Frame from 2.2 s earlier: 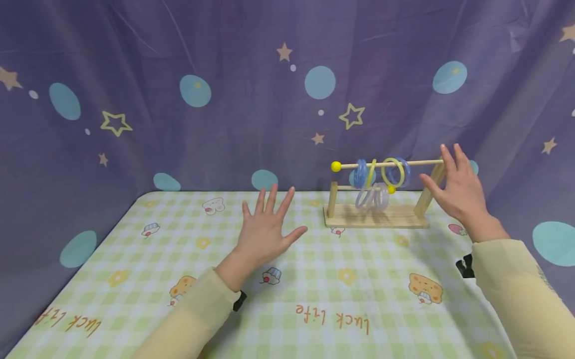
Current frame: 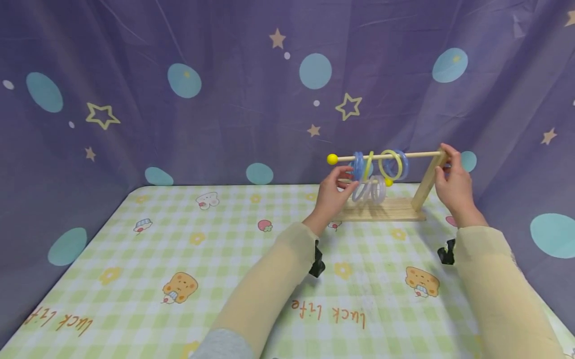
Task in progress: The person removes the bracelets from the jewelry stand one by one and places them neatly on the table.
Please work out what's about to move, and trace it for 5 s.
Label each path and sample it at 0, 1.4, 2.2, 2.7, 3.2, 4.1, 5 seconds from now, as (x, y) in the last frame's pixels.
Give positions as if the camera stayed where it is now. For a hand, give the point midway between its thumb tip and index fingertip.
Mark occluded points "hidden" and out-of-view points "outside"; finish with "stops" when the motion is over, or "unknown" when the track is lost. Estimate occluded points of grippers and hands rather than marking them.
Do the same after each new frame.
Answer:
blue bracelet: (358, 167) (342, 158) (297, 157) (264, 172) (247, 191) (217, 220) (219, 224)
left hand: (350, 176) (337, 170) (291, 167) (252, 179) (230, 187) (208, 209) (213, 214)

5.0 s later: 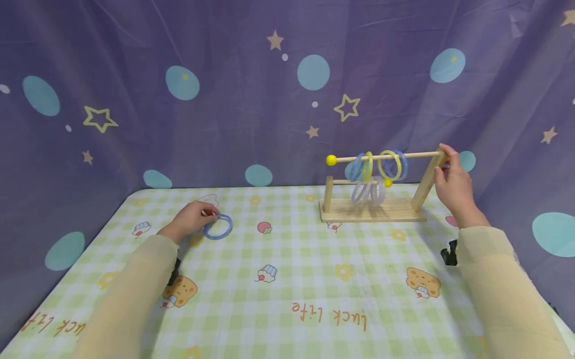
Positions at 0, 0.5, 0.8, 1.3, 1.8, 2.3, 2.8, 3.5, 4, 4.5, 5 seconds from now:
blue bracelet: (358, 167) (358, 167) (358, 167) (358, 167) (358, 167) (358, 167) (358, 167) (357, 168) (351, 168) (341, 168) (335, 167)
left hand: (212, 216) (212, 219) (212, 218) (232, 210) (281, 207) (321, 184) (342, 176) (351, 173) (347, 174) (336, 174) (324, 170)

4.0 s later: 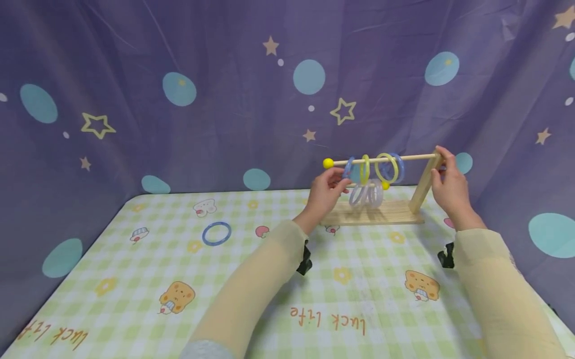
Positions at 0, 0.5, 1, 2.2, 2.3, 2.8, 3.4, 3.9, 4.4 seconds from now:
blue bracelet: (348, 171) (338, 171) (332, 170) (292, 182) (288, 187) (269, 206) (253, 222) (249, 227) (249, 227)
left hand: (344, 176) (333, 177) (321, 173) (277, 182) (274, 185) (258, 198) (247, 211) stops

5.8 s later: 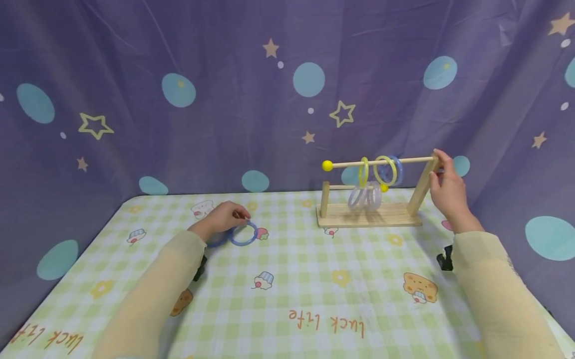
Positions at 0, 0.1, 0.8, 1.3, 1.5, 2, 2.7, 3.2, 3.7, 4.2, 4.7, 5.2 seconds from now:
yellow bracelet: (364, 172) (364, 172) (364, 172) (364, 172) (364, 172) (365, 171) (358, 173) (345, 174) (334, 174) (332, 172) (322, 168) (304, 177)
left hand: (242, 220) (245, 217) (309, 197) (341, 182) (351, 182) (361, 178) (352, 181) (340, 182) (329, 182) (324, 181) (314, 178) (295, 186)

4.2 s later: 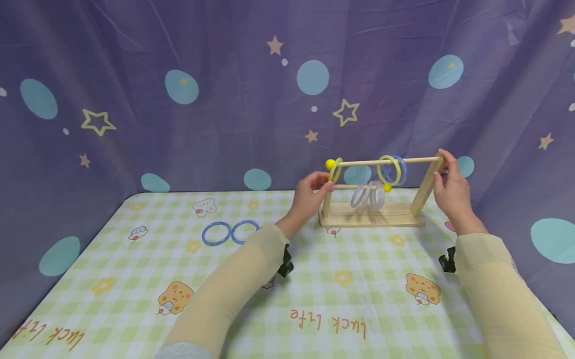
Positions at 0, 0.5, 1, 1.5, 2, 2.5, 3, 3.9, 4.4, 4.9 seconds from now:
yellow bracelet: (335, 172) (325, 167) (306, 176) (287, 190) (285, 208) (285, 225) (281, 230) (272, 231) stops
left hand: (327, 180) (317, 177) (298, 185) (276, 194) (275, 202) (279, 217) (275, 219) (268, 221) (268, 219) (294, 210)

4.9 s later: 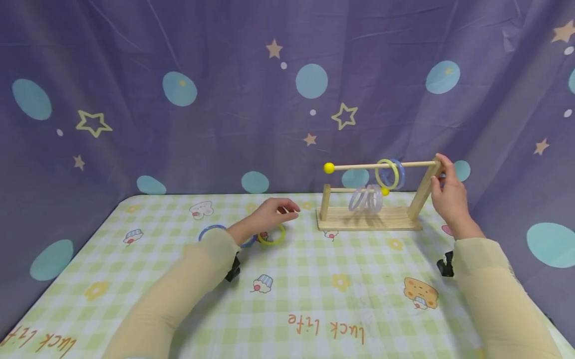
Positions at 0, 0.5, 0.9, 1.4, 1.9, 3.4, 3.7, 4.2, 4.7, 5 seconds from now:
pale yellow bracelet: (387, 174) (387, 174) (387, 174) (387, 174) (387, 173) (359, 175) (353, 175) (341, 174) (335, 175) (328, 173)
left hand: (292, 213) (336, 200) (358, 191) (378, 182) (387, 182) (354, 182) (348, 183) (334, 183) (323, 181) (314, 178)

